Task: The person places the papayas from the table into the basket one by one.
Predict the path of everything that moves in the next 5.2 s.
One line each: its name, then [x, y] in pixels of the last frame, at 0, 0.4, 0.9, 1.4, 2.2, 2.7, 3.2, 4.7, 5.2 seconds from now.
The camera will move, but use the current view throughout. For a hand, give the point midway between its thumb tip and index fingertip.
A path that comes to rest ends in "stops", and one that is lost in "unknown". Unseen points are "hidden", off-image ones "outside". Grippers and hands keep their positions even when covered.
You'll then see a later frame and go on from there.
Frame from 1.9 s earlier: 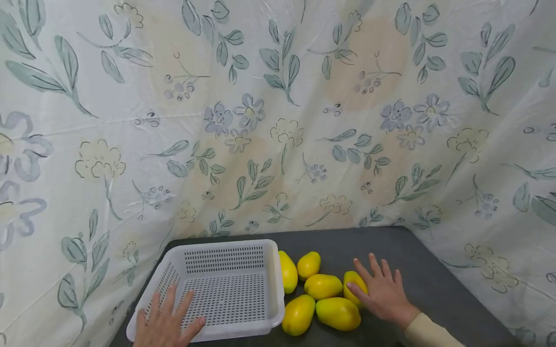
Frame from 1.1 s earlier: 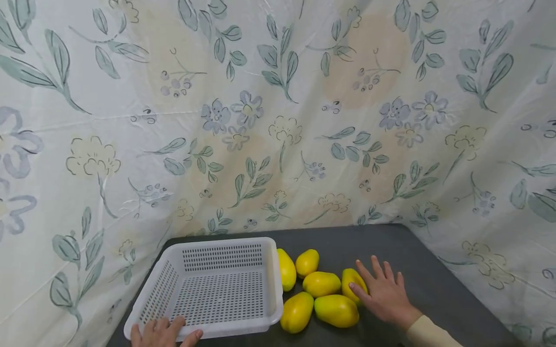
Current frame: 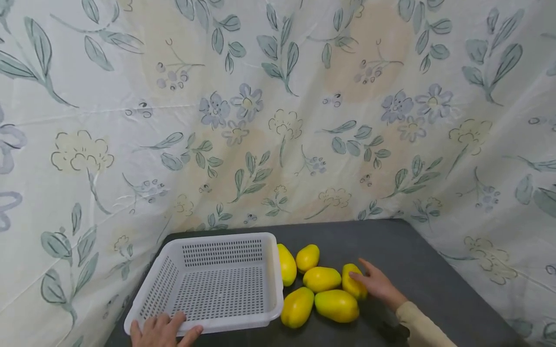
yellow papaya: [354, 281] [353, 281] [353, 252] [280, 239] [242, 302] stops
right hand: [357, 267] [353, 272] [354, 244] [281, 230] [234, 302] [234, 298] [290, 228] [350, 254] [333, 292]

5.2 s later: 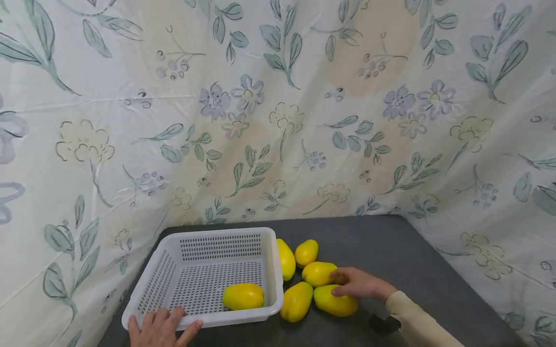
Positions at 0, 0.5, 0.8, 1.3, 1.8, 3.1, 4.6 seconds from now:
yellow papaya with green tip: [335, 300] [336, 303] [336, 304] [348, 273] [351, 253] [246, 273] [248, 266]
right hand: [333, 287] [332, 295] [333, 295] [345, 264] [348, 244] [241, 268] [318, 235]

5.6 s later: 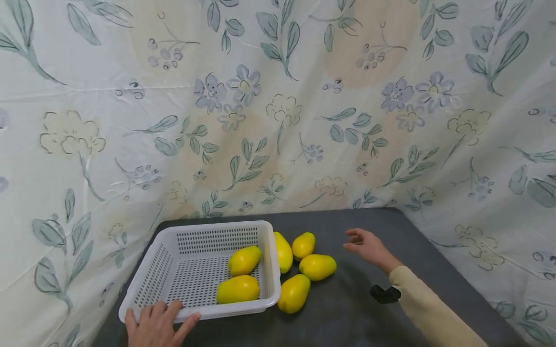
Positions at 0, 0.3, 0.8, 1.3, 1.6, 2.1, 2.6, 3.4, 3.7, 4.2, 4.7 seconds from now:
yellow papaya: [318, 267] [318, 267] [318, 268] [319, 270] [320, 272] [322, 261] [316, 243] [258, 249] [249, 265] [253, 266] [250, 269]
right hand: [346, 241] [324, 246] [308, 265] [311, 269] [311, 269] [315, 256] [311, 236] [252, 244] [241, 263] [242, 261] [268, 243]

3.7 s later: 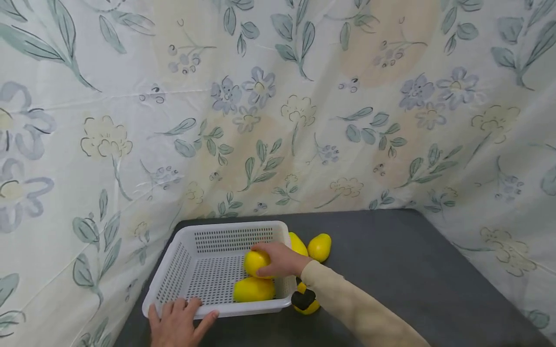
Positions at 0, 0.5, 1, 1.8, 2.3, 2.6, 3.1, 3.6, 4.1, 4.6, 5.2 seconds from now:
yellow papaya with green tip: [308, 297] [308, 297] [308, 297] [308, 297] [308, 297] [308, 297] [310, 295] [304, 299] [307, 298] [332, 272] [303, 248]
right hand: [254, 262] [255, 261] [280, 244] [355, 255] [359, 264] [347, 275] [315, 281] [295, 285] [301, 284] [329, 260] [300, 233]

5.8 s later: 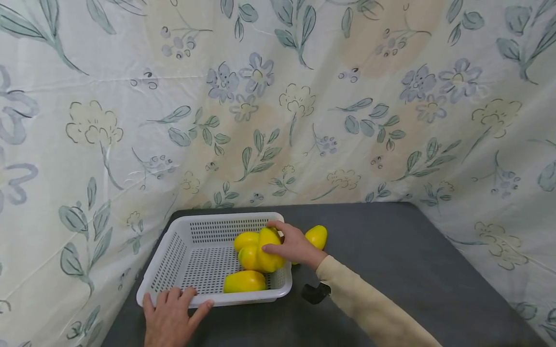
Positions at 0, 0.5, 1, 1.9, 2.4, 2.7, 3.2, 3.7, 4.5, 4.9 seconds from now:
yellow papaya with green tip: [270, 250] [268, 261] [266, 275] stops
right hand: [266, 238] [266, 241] [270, 242] [324, 233] [353, 244] [356, 247] [354, 246] [335, 236] [310, 233] [311, 233]

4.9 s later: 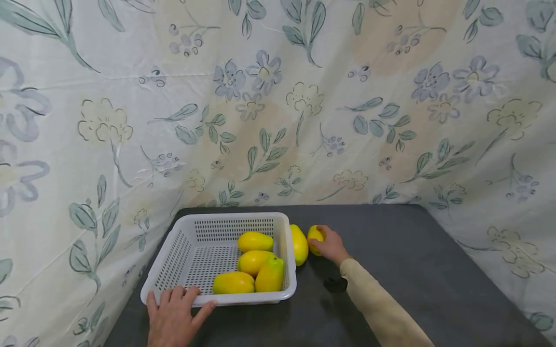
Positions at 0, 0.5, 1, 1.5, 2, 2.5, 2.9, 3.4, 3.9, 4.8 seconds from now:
small yellow papaya: [317, 240] [327, 242] [332, 232] [319, 229] [277, 230] [272, 241] stops
right hand: [317, 235] [327, 236] [332, 227] [319, 224] [275, 228] [274, 231] [275, 232] [293, 230] [347, 236] [372, 252]

